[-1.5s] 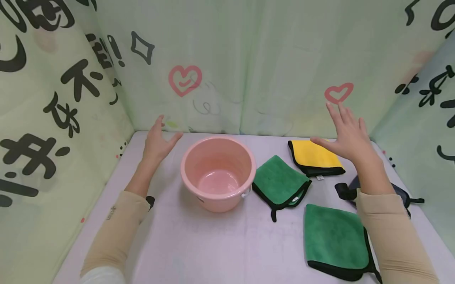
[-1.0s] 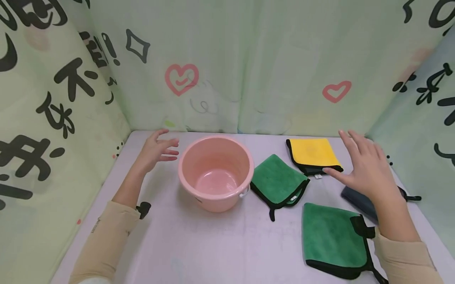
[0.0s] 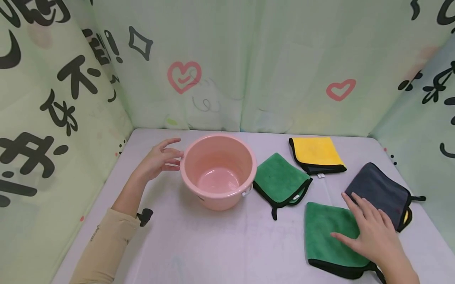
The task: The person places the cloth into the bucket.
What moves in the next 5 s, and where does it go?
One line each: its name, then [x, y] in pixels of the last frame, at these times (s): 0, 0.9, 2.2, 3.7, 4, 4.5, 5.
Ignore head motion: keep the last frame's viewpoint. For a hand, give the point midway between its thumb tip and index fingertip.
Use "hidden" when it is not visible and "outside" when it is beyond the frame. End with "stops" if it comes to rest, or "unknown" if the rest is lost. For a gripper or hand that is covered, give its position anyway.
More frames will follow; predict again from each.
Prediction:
green cloth with black trim: [336, 237] [336, 237] [334, 237] [330, 220] [329, 206] [325, 178] [292, 146]
right hand: [339, 212] [333, 226] [336, 226] [339, 212] [339, 201] [337, 174] [307, 144]

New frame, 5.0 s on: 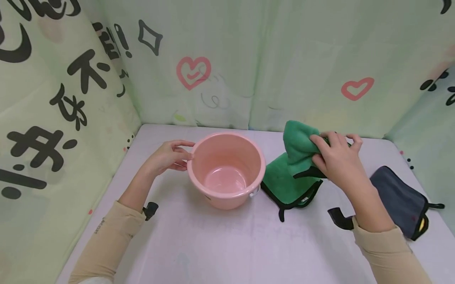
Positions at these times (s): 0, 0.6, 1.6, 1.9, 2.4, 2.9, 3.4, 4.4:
green cloth with black trim: [304, 148] [250, 139] [215, 162] [214, 168] [215, 174] [216, 178] [218, 180] [225, 174]
right hand: [320, 145] [265, 133] [225, 158] [223, 164] [222, 168] [220, 173] [222, 176] [226, 155]

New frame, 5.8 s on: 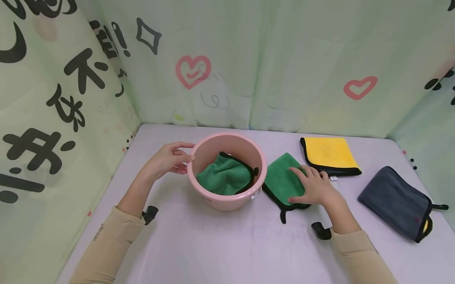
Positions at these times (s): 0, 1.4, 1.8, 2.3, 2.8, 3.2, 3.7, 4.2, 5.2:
green cloth with black trim: [287, 182] [284, 174] [283, 173] [285, 165] [285, 143] [286, 130] [259, 129] [229, 145] [215, 164]
right hand: [293, 183] [295, 179] [296, 177] [301, 169] [305, 150] [308, 135] [282, 131] [248, 147] [228, 168]

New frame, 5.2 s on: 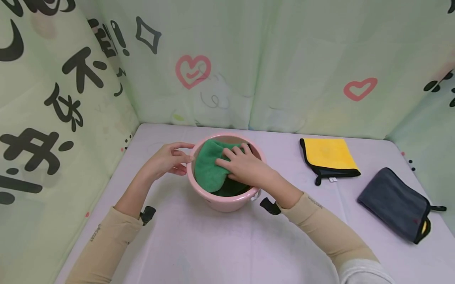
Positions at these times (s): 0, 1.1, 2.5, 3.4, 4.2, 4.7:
green cloth with black trim: [215, 165] [217, 168] [225, 170] stops
right hand: [228, 169] [230, 175] [309, 150] [401, 178] [404, 202] [396, 206]

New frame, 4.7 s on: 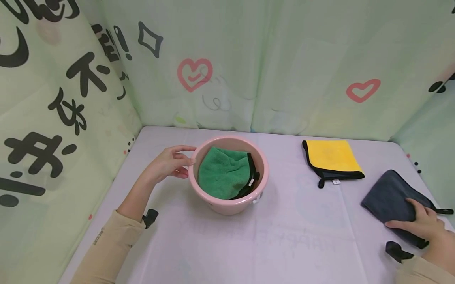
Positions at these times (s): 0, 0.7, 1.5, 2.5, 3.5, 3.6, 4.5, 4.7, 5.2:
dark gray cloth: [398, 204] [399, 202] [398, 200] [406, 178] [333, 140] [324, 139] [247, 149] [235, 156] [225, 167]
right hand: [402, 209] [405, 207] [405, 204] [422, 185] [343, 146] [334, 144] [261, 154] [251, 160] [240, 170]

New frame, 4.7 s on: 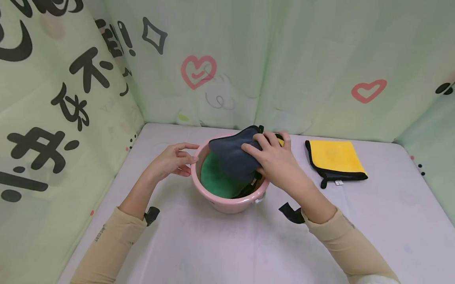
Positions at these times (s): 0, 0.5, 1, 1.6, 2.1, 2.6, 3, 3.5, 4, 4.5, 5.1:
dark gray cloth: [239, 155] [228, 165] [225, 173] [226, 175] stops
right hand: [255, 159] [243, 169] [235, 175] [234, 176] [237, 179] [240, 177] [256, 155] [302, 136] [343, 140] [350, 155] [341, 164]

